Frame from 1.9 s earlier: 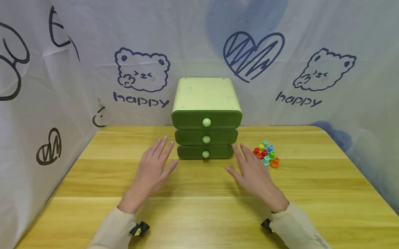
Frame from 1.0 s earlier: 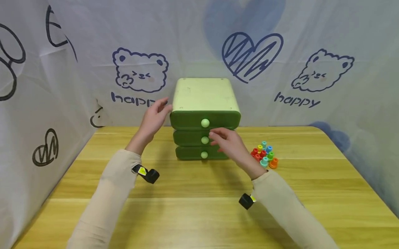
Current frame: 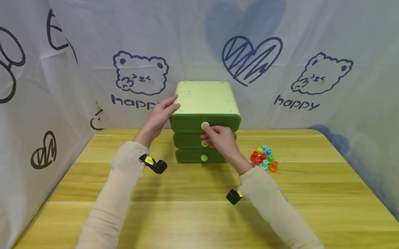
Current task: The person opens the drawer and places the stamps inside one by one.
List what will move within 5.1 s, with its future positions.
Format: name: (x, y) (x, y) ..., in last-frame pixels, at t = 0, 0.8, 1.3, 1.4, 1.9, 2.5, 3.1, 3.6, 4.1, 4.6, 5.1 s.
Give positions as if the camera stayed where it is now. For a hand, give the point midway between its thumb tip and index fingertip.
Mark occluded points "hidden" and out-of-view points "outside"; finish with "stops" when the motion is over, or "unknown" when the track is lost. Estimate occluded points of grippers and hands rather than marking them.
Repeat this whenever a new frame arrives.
green top drawer with round knob: (205, 122) (206, 123) (206, 128) (206, 130) (206, 133) (206, 139) (208, 147) (209, 150) (208, 155) (208, 159) (208, 159)
right hand: (201, 128) (201, 128) (201, 135) (201, 136) (201, 141) (201, 147) (203, 155) (205, 158) (205, 164) (204, 167) (207, 175)

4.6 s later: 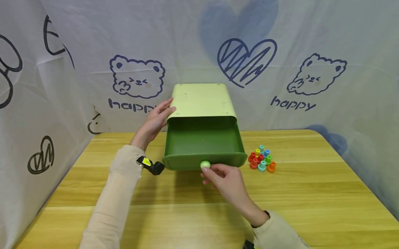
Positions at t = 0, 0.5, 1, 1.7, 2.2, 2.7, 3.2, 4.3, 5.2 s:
orange stamp: (271, 167) (271, 167) (271, 167) (271, 167) (271, 167) (270, 168) (270, 168) (269, 159) (257, 147)
right hand: (201, 168) (204, 176) (225, 175) (262, 157) (266, 159) (266, 161) (266, 164) (264, 154) (252, 143)

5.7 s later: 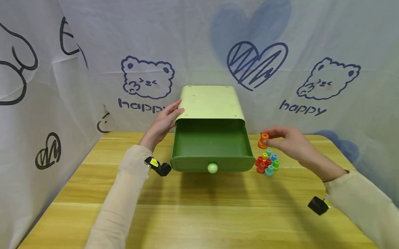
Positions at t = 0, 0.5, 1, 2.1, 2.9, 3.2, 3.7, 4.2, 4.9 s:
orange stamp: (263, 140) (252, 132) (237, 127) (205, 139) (206, 144) stops
right hand: (257, 139) (247, 131) (232, 127) (203, 138) (205, 141) (210, 136) (228, 123) (246, 129) (266, 145)

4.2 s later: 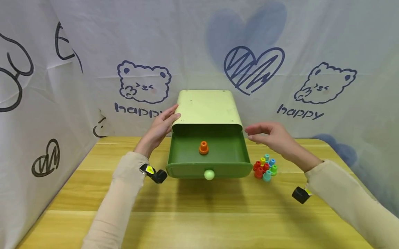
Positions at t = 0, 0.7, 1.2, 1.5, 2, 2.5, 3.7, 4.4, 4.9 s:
turquoise stamp: (267, 176) (267, 176) (267, 176) (267, 176) (266, 177) (266, 177) (277, 157) (267, 151) (261, 146)
right hand: (244, 134) (264, 150) (265, 158) (262, 166) (262, 172) (262, 174) (271, 153) (261, 150) (255, 146)

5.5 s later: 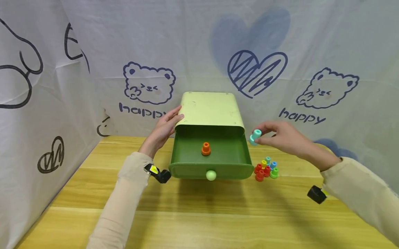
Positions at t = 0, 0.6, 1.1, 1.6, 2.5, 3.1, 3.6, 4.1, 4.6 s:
turquoise stamp: (255, 137) (239, 140) (225, 146) (216, 148) stops
right hand: (249, 138) (235, 141) (222, 147) (213, 148) (217, 141) (244, 129) (264, 133) (272, 148) (272, 160)

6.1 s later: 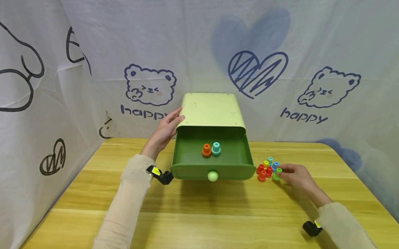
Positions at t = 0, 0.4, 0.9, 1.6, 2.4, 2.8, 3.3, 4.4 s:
green stamp: (277, 174) (276, 169) (271, 164) (267, 152) (255, 139) (247, 137) (236, 143) (222, 150)
right hand: (271, 169) (268, 163) (265, 158) (260, 148) (249, 137) (242, 136) (231, 143) (217, 148)

